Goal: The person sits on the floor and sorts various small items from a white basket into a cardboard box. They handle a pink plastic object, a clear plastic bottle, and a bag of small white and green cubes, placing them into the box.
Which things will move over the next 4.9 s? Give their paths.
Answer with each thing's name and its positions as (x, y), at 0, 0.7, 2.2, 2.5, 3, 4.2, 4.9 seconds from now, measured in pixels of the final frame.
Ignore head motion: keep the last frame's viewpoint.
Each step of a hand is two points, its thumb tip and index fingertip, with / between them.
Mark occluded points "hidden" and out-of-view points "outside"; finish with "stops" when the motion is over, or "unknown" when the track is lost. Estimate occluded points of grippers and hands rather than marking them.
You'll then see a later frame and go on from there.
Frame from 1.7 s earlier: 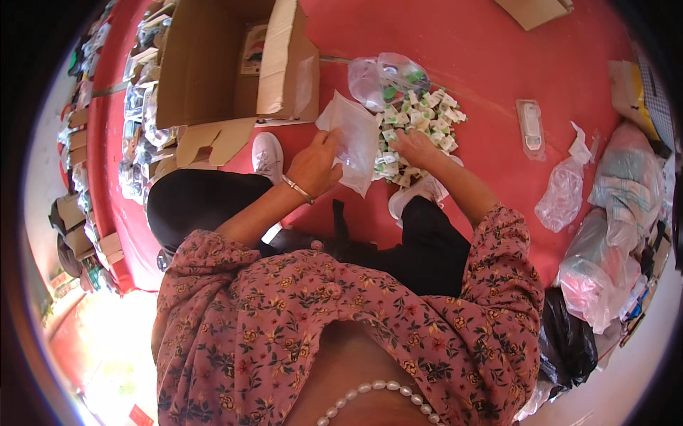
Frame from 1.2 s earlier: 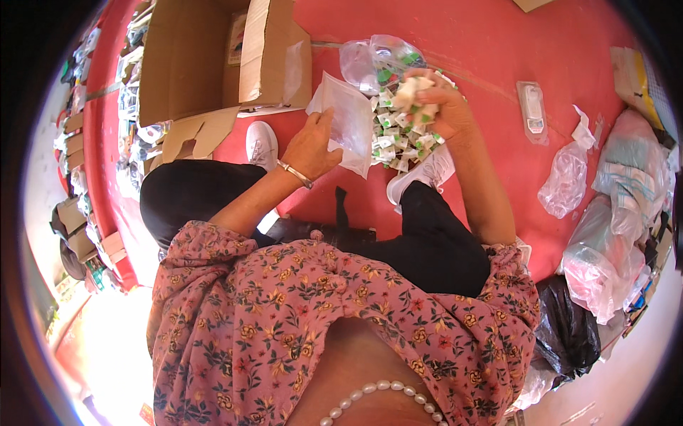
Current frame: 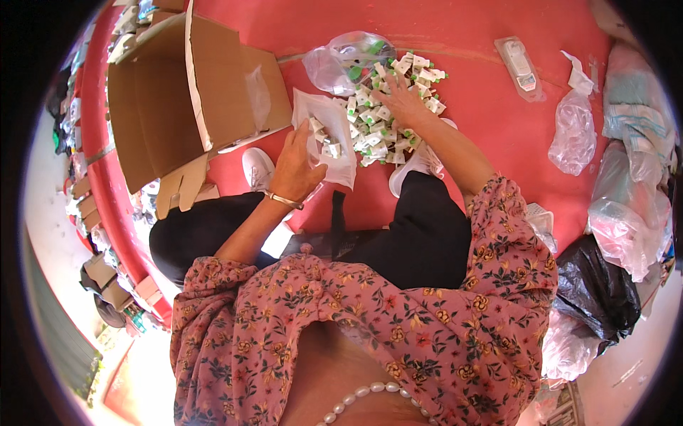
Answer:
left hand: (322, 165)/(307, 121) (311, 163)/(303, 119) (310, 167)/(296, 124) (311, 166)/(298, 123) (318, 163)/(306, 121) (308, 165)/(292, 122) (307, 165)/(294, 122)
right hand: (400, 124)/(374, 94) (387, 120)/(381, 115) (403, 125)/(388, 100) (396, 122)/(392, 118) (399, 121)/(396, 110) (365, 74)/(370, 58) (411, 82)/(411, 68)

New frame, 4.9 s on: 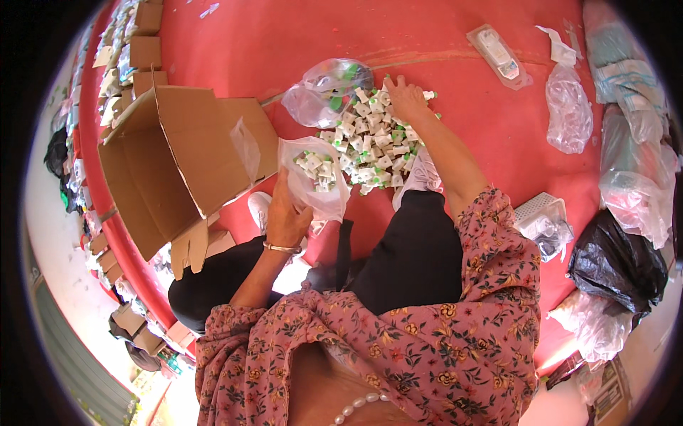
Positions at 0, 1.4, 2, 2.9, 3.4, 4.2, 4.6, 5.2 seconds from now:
right hand: (395, 97)/(392, 84) (318, 178)/(316, 154) (417, 137)/(401, 110) (410, 124)/(404, 117) (351, 150)/(348, 148) (390, 143)/(394, 124) (390, 128)/(396, 121) (333, 149)/(331, 139)

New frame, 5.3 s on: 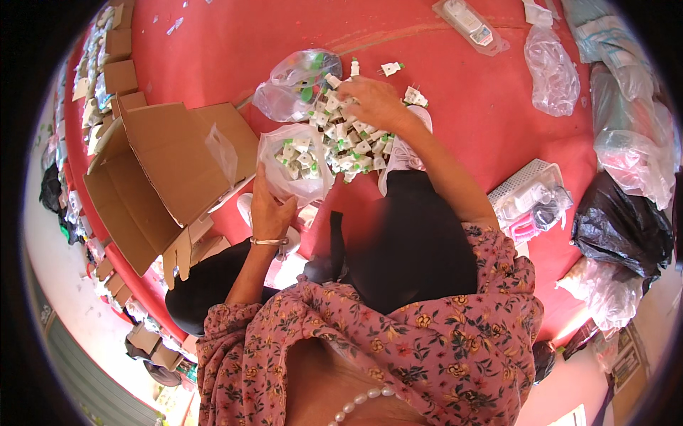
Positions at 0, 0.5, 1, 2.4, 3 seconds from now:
translucent white plastic bag: (296, 163) (299, 161) (296, 164) (282, 192) (271, 191)
white and green plug adapter: (416, 97) (416, 97) (389, 90) hidden hidden
left hand: (290, 198)/(261, 162) (294, 199)/(265, 161) (290, 196)/(265, 163) (267, 212)/(258, 190) (253, 213)/(252, 201)
right hand: (345, 108)/(342, 97) (374, 129)/(366, 119) (379, 101)/(379, 98) (305, 188)/(311, 193) (293, 177)/(301, 174)

